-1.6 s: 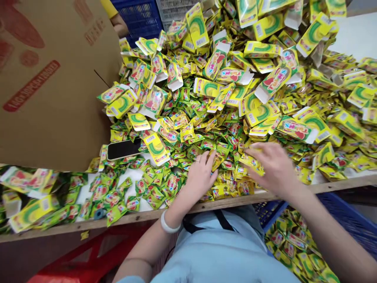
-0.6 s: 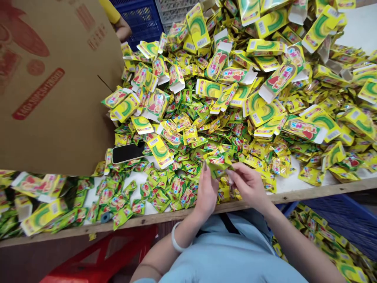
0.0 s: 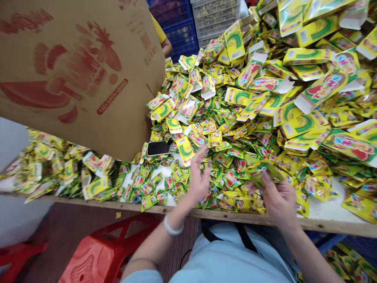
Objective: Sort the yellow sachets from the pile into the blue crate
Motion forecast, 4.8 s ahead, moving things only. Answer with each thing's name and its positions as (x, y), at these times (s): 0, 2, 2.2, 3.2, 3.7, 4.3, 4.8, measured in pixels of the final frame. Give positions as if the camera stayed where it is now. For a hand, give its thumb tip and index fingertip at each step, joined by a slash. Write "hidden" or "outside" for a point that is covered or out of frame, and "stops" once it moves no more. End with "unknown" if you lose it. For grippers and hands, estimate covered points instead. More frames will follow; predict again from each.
yellow-green carton: (289, 112) (289, 112) (289, 112) (289, 112) (264, 129) (236, 149) (239, 154)
bunch of yellow-green sachets: hidden hidden hidden (272, 158) (373, 132) (247, 165) (270, 131)
left hand: (208, 164)/(209, 148) (258, 175)/(245, 155) (239, 172)/(240, 158) (261, 153)/(263, 146) (269, 105)/(287, 99) (237, 149)/(239, 145) (257, 167)/(254, 160)
right hand: (260, 176)/(257, 174) outside (268, 156)/(277, 157) (276, 164)/(270, 161) outside/(358, 137) (242, 173)/(234, 165) (272, 140)/(269, 131)

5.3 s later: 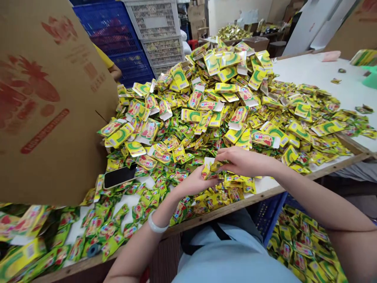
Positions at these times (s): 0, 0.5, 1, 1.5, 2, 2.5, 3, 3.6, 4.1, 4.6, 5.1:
yellow-green carton: (209, 168) (209, 175) (220, 197) hidden hidden hidden hidden hidden hidden hidden hidden
yellow-green carton: (204, 123) (204, 123) (204, 123) (204, 123) (204, 123) (204, 123) (204, 123) (206, 128) (188, 166) (206, 179) (219, 183)
bunch of yellow-green sachets: hidden hidden hidden hidden (238, 158) (212, 172) (204, 161) (228, 153) (225, 165) (212, 172) hidden
left hand: (221, 179)/(219, 176) (219, 188)/(221, 180) (227, 211)/(229, 176) (218, 167)/(230, 156) (210, 163)/(215, 157) (205, 166)/(210, 171) (197, 161)/(203, 161) (188, 135)/(195, 132) (201, 169)/(208, 162) (220, 188)/(215, 164) (232, 200)/(228, 166)
right hand: (220, 167)/(219, 172) (222, 174)/(213, 176) (230, 199)/(223, 206) unknown

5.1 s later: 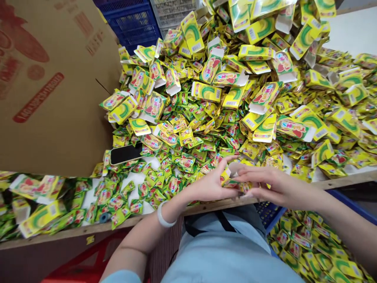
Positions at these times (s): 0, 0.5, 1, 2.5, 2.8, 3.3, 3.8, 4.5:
yellow-green carton: (265, 97) (265, 97) (265, 97) (238, 152) (206, 160) (221, 175) (226, 173) outside
bunch of yellow-green sachets: hidden hidden (183, 143) (258, 168) (255, 197) (233, 164) (240, 164) hidden
left hand: (243, 197)/(242, 158) (182, 146)/(193, 129) unknown

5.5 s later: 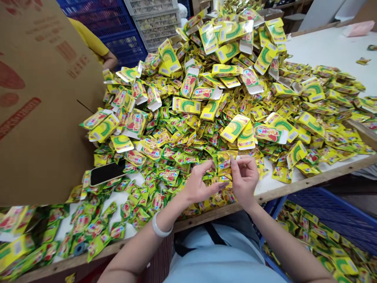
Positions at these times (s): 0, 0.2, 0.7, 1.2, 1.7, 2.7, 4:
yellow-green carton: (235, 128) (235, 128) (239, 123) (219, 168) (220, 180) (240, 182) hidden
bunch of yellow-green sachets: (226, 163) (234, 157) (271, 163) (236, 156) (229, 174) hidden hidden
left hand: (226, 174)/(217, 175) (230, 167)/(227, 172) (231, 136)/(233, 118) (234, 187)/(229, 179) (229, 201)/(234, 171) (247, 206)/(250, 170) (218, 177)/(213, 170)
right hand: (232, 160)/(235, 166) (236, 163)/(241, 157) (267, 163)/(269, 162) (235, 160)/(234, 157) (239, 179)/(235, 180) (248, 187)/(245, 190) (251, 162)/(252, 168)

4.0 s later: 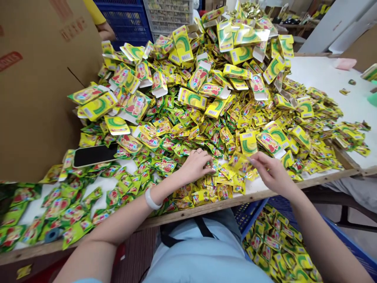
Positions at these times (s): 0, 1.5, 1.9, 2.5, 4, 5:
yellow-green carton: (216, 108) (221, 103) (209, 126) (214, 184) hidden hidden
bunch of yellow-green sachets: (242, 164) (234, 162) (253, 157) (223, 180) hidden hidden
bunch of yellow-green sachets: hidden hidden hidden hidden (227, 165) (238, 163)
left hand: (215, 172)/(210, 165) (233, 112)/(219, 100) (212, 139)/(217, 134) (222, 202)/(222, 174) (206, 159)/(211, 161) (234, 167)/(231, 170)
right hand: (252, 161)/(251, 167) (230, 166)/(233, 169) (249, 161)/(247, 157) (229, 186)/(221, 189) (238, 162)/(236, 165) (238, 171)/(245, 155)

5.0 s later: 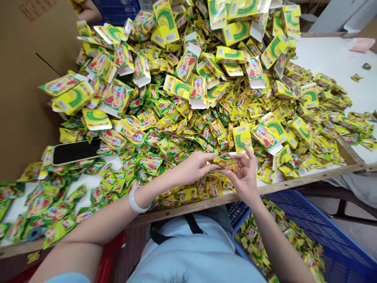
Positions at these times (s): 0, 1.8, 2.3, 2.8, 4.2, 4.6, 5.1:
yellow-green carton: (242, 138) (224, 194) (349, 108) hidden hidden hidden hidden
yellow-green carton: (266, 139) (266, 139) (266, 139) (266, 139) (214, 173) (209, 175) (212, 177)
bunch of yellow-green sachets: hidden hidden hidden (205, 151) (234, 159) (218, 171) (221, 171)
left hand: (221, 167)/(219, 169) (231, 221)/(239, 185) (200, 154)/(205, 151) (199, 159)/(206, 157) (225, 197)/(225, 179) (217, 193)/(220, 163) (217, 195)/(221, 162)
right hand: (225, 171)/(234, 153) (233, 214)/(222, 214) (320, 119)/(328, 108) (204, 155)/(206, 147) (233, 160)/(237, 152) (224, 181)/(214, 175) (224, 178)/(225, 176)

